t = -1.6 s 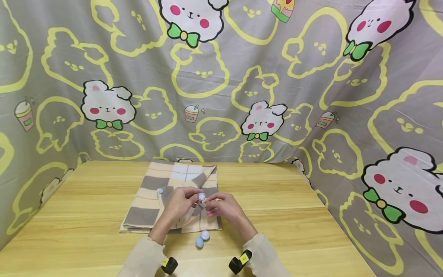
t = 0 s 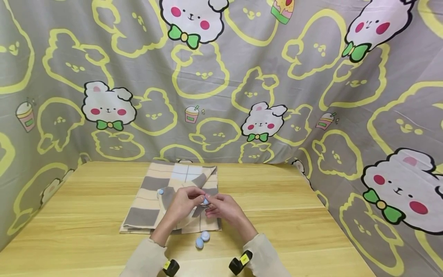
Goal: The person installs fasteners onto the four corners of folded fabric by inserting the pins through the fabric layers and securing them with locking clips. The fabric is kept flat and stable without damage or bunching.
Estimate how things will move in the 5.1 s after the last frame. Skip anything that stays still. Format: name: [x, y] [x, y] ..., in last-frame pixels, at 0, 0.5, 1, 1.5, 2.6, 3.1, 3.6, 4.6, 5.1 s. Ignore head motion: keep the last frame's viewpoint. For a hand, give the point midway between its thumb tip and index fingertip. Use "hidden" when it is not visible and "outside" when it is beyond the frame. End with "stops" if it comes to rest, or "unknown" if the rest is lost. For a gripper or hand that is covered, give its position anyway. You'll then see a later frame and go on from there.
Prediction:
round blue locking clip: [206, 202] [205, 202] [205, 203] [206, 201] [193, 191] [168, 186] [165, 190] hidden hidden
left hand: [205, 198] [203, 199] [204, 202] [205, 208] [189, 195] [165, 193] [159, 200] [170, 191] [186, 197]
right hand: [206, 201] [206, 200] [206, 201] [206, 201] [210, 193] [211, 196] [210, 199] [213, 221] [216, 228]

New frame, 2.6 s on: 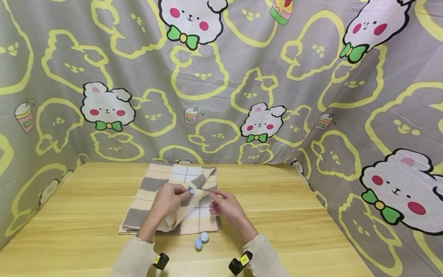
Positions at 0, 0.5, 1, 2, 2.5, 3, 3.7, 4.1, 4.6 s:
round blue locking clip: [192, 192] [167, 186] [164, 191] hidden hidden [169, 193] stops
left hand: [188, 196] [164, 194] [158, 201] [169, 192] [185, 198] [204, 215] [203, 215] [205, 212] [202, 208]
right hand: [209, 194] [210, 197] [209, 200] [212, 222] [215, 229] [210, 214] [212, 213] [210, 209] [221, 199]

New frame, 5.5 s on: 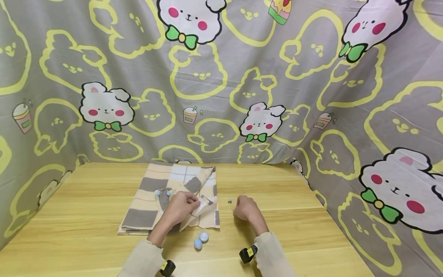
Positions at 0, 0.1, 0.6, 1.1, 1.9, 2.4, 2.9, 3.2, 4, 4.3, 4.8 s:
small fastener pin: [230, 202] [230, 202] [225, 203] [213, 206] [211, 205] [210, 203] hidden hidden hidden hidden hidden
left hand: [199, 205] [199, 205] [199, 205] [201, 206] [202, 207] [204, 208] [207, 209] stops
right hand: [238, 213] [239, 213] [222, 213] [210, 216] [209, 215] [208, 214] [208, 205] [206, 209] stops

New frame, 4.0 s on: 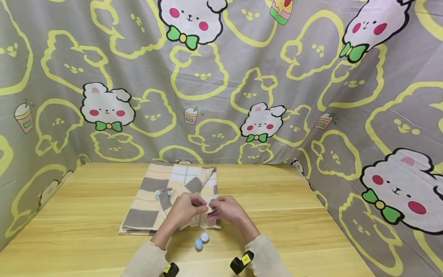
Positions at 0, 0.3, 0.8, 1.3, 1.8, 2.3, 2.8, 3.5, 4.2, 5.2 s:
round blue locking clip: [205, 237] [205, 237] [205, 237] [205, 237] [205, 237] [205, 237] [205, 237] [206, 235] [200, 199] [204, 197]
left hand: [207, 209] [208, 210] [209, 212] [207, 209] [207, 208] [203, 207] [209, 234] [208, 236] [202, 202] [202, 196]

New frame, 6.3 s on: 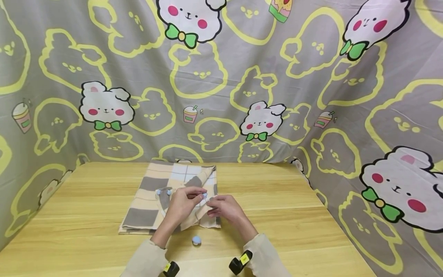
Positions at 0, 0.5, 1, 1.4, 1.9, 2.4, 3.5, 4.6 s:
left hand: [204, 196] [205, 198] [206, 198] [205, 198] [206, 199] [207, 205] [203, 207] [202, 205]

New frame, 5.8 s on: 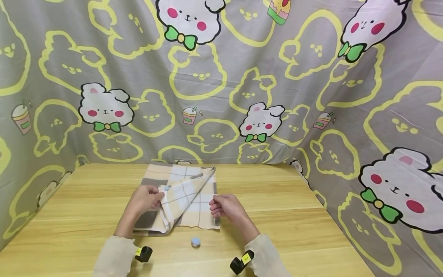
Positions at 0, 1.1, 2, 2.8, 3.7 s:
left hand: [160, 197] [165, 190] [208, 226] [206, 216] [207, 214]
right hand: [211, 202] [212, 204] [211, 209] [211, 211] [209, 203]

